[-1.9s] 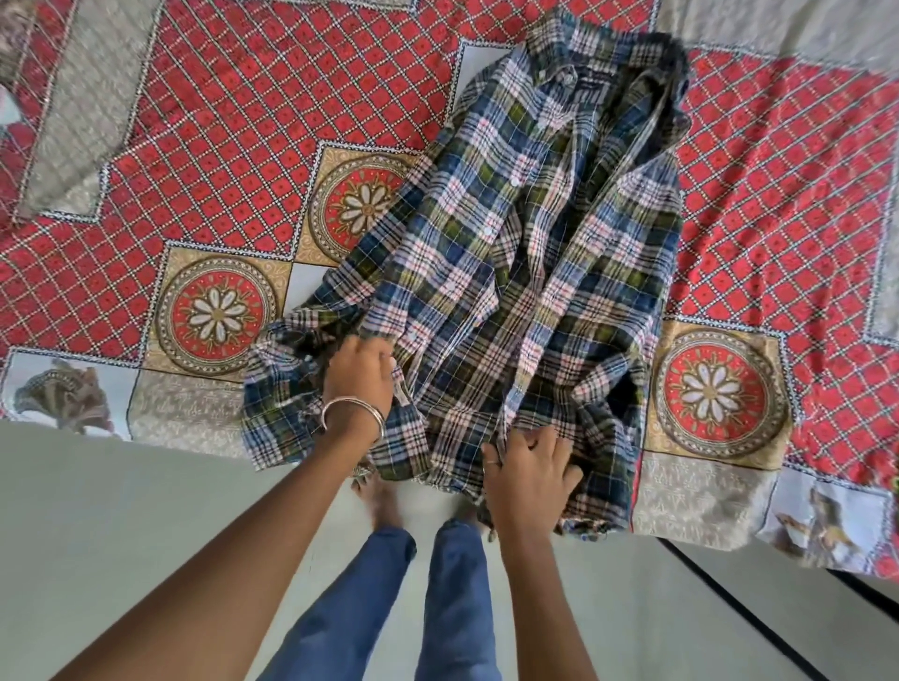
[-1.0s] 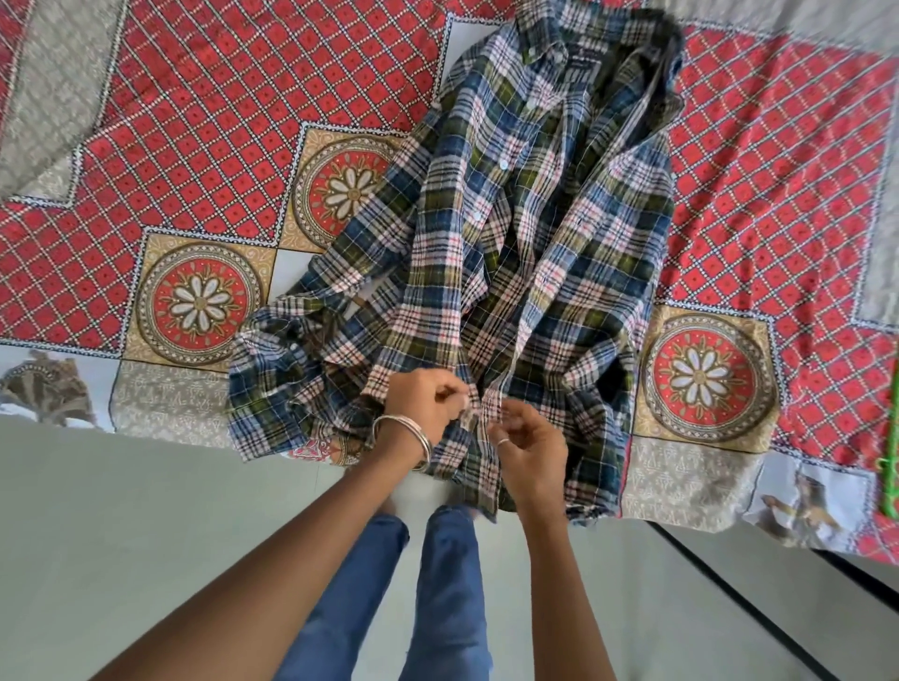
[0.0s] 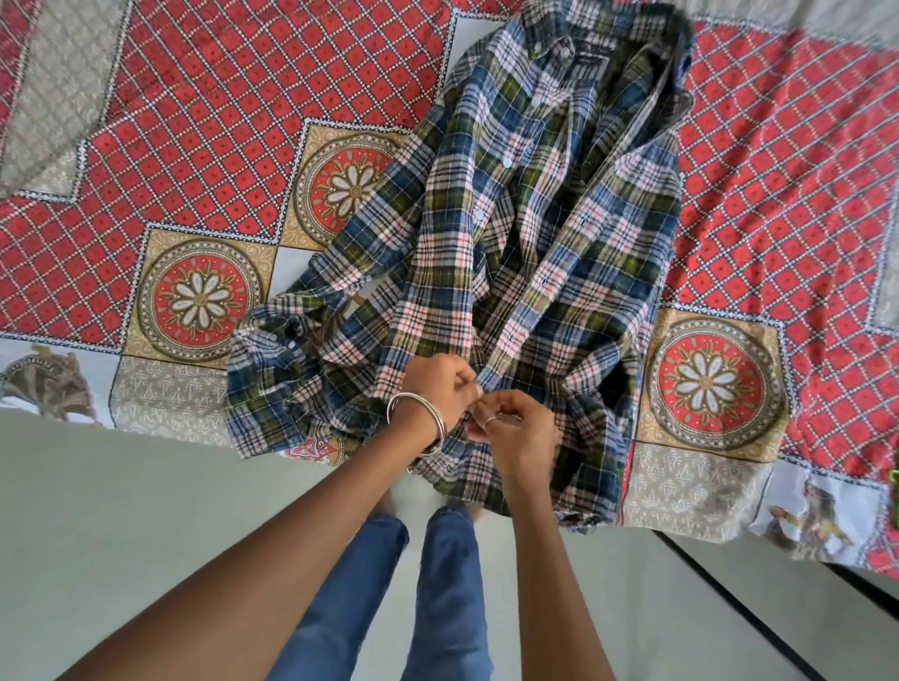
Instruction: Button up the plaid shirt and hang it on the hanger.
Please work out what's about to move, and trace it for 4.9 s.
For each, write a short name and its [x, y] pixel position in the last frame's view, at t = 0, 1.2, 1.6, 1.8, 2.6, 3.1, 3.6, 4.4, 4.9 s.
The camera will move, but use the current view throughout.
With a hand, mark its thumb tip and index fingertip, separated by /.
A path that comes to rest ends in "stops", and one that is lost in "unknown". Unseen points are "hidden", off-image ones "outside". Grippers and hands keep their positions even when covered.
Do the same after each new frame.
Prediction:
plaid shirt: [503, 274] [498, 282] [513, 279] [511, 283] [506, 294] [508, 292] [503, 290] [516, 284] [519, 290]
left hand: [478, 380]/[473, 374] [384, 379]/[378, 364] [350, 331]/[346, 320] unknown
right hand: [475, 402]/[478, 406] [609, 449]/[637, 456] [708, 487]/[703, 483] unknown

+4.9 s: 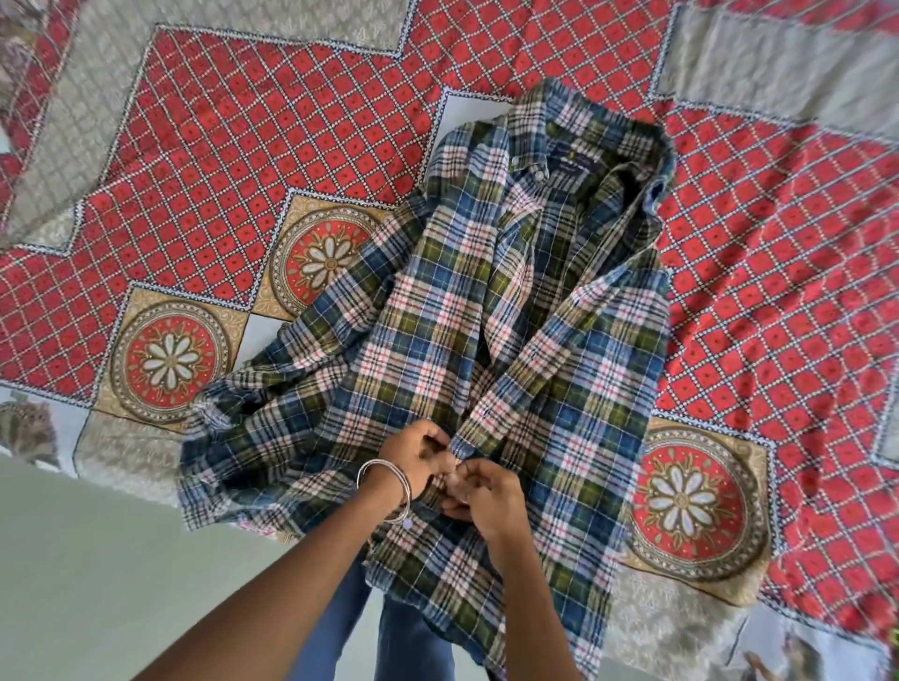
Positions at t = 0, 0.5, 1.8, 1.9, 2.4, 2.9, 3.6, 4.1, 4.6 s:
plaid shirt: [485, 379] [484, 373] [481, 368] [480, 371] [480, 366] [495, 368] [495, 354] [488, 356] [461, 358]
left hand: [454, 456]/[447, 444] [472, 388]/[448, 389] [480, 383]/[468, 389] [480, 388]/[470, 391] [473, 391]/[476, 393] [427, 249]/[417, 261] [451, 275]/[445, 286] [352, 219]/[332, 222] [376, 207]/[375, 202]
right hand: [452, 475]/[449, 483] [475, 421]/[496, 413] [472, 403]/[471, 408] [472, 404]/[471, 409] [476, 402]/[473, 412] [645, 363]/[676, 368] [592, 392]/[617, 351] [635, 367]/[628, 364] [617, 337]/[622, 320]

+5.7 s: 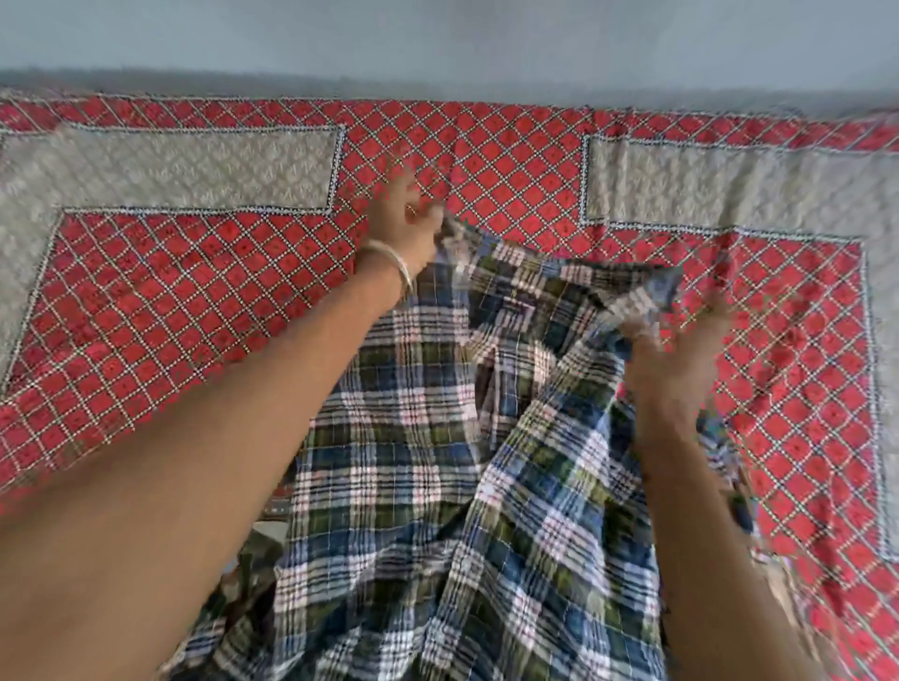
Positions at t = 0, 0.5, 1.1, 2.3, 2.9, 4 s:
plaid shirt: [478, 477] [476, 478] [477, 484] [484, 473] [485, 472] [492, 454]
left hand: [430, 214]/[418, 177] [465, 408]/[453, 401] [489, 412]/[487, 412] [493, 408]/[486, 427] [482, 392]/[479, 394] [497, 365]/[497, 366]
right hand: [627, 317]/[698, 300] [498, 429]/[538, 428] [502, 453]/[506, 424] [495, 436]/[493, 442] [520, 416]/[512, 417] [517, 374]/[508, 377]

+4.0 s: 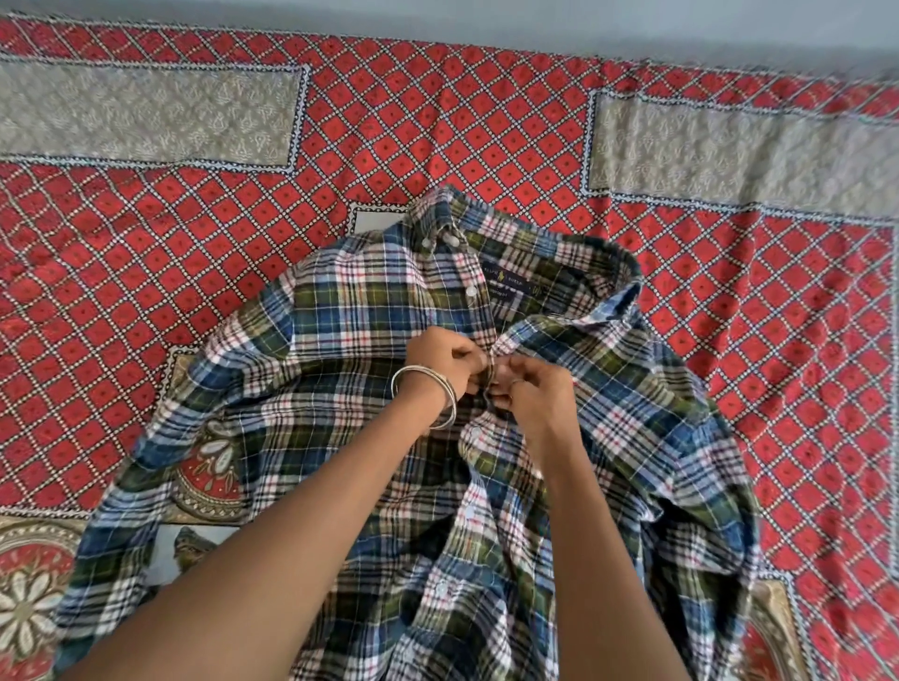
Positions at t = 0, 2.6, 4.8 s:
plaid shirt: [471, 456] [412, 671] [524, 629]
left hand: [480, 356]/[479, 357] [305, 652]/[347, 552] [834, 549]/[770, 493]
right hand: [502, 367]/[492, 370] [494, 673]/[533, 593] [894, 615]/outside

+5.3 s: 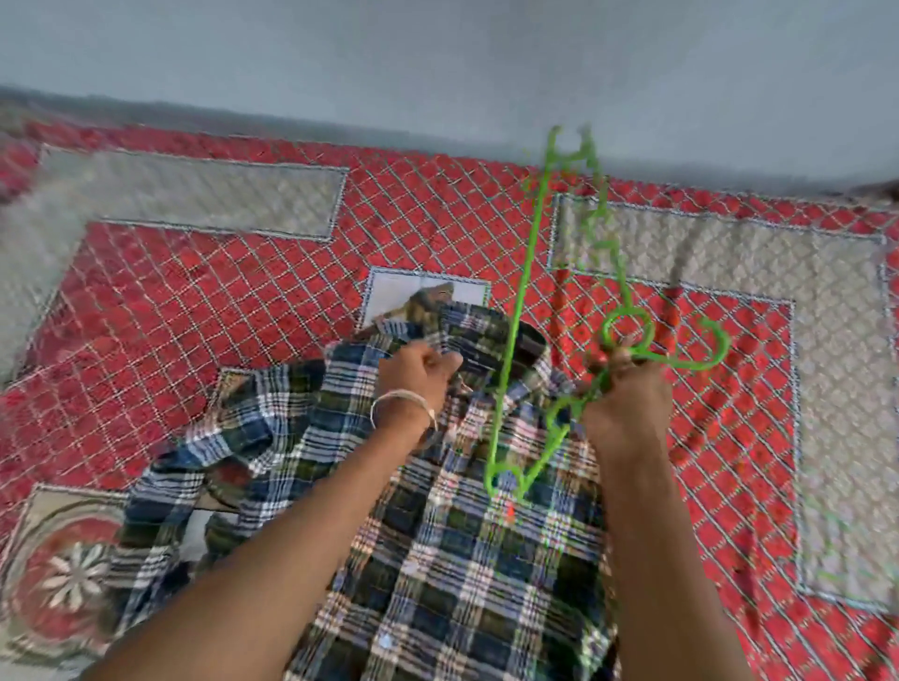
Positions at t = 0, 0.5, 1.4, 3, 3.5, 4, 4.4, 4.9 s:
plaid shirt: [428, 513] [425, 497] [438, 520] [421, 522] [414, 593] [394, 648] [402, 607] [409, 594]
green plastic hanger: [637, 381] [511, 237] [538, 383] [500, 311] [500, 311] [500, 311] [500, 311] [474, 379]
left hand: [460, 352]/[437, 364] [414, 313]/[405, 315] [381, 314]/[381, 315] [330, 520]/[275, 510] [255, 561]/[248, 578] [316, 638]/[326, 576] [400, 531]/[398, 510] [381, 547]/[394, 487]

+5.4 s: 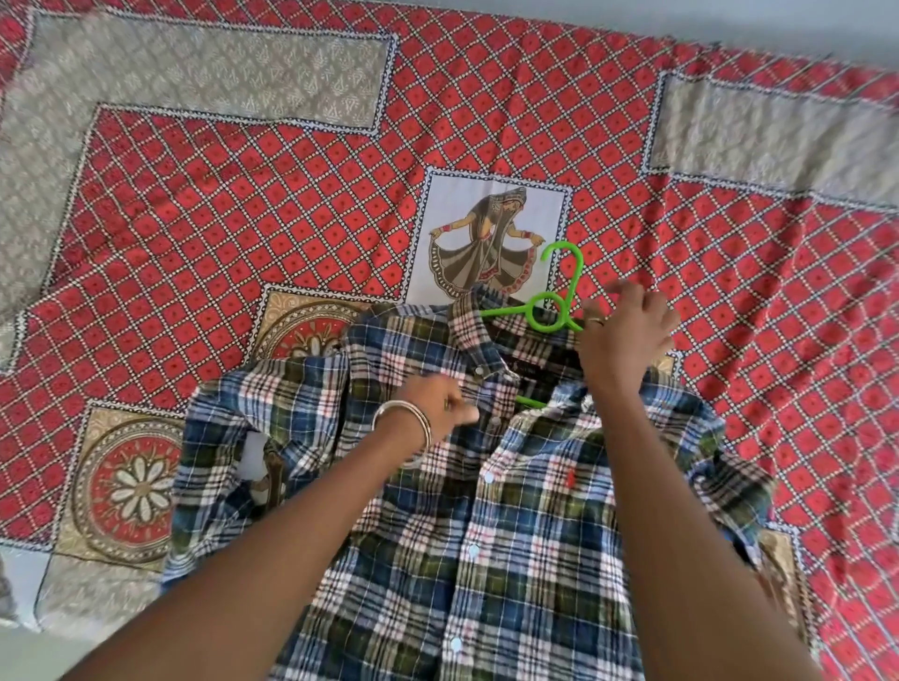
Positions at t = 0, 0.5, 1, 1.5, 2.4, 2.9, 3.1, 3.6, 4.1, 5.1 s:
green plastic hanger: [545, 315] [545, 315] [545, 315] [545, 315] [545, 315] [545, 315] [545, 315] [545, 315] [545, 315] [555, 330]
left hand: [477, 411]/[459, 406] [495, 418]/[492, 414] [503, 412]/[493, 425] [516, 409]/[511, 414] [510, 398]/[502, 421] [519, 402]/[510, 407] [516, 400]/[509, 407] [501, 404]/[495, 375] [514, 357]/[516, 353] [550, 348]/[552, 329]
right hand: [594, 305]/[611, 293] [506, 414]/[527, 425] [534, 444]/[530, 441] [524, 430]/[526, 423] [510, 421]/[514, 423] [524, 419]/[518, 417] [522, 416]/[519, 413] [532, 426]/[522, 431] [572, 379]/[572, 374] [558, 372]/[559, 362]

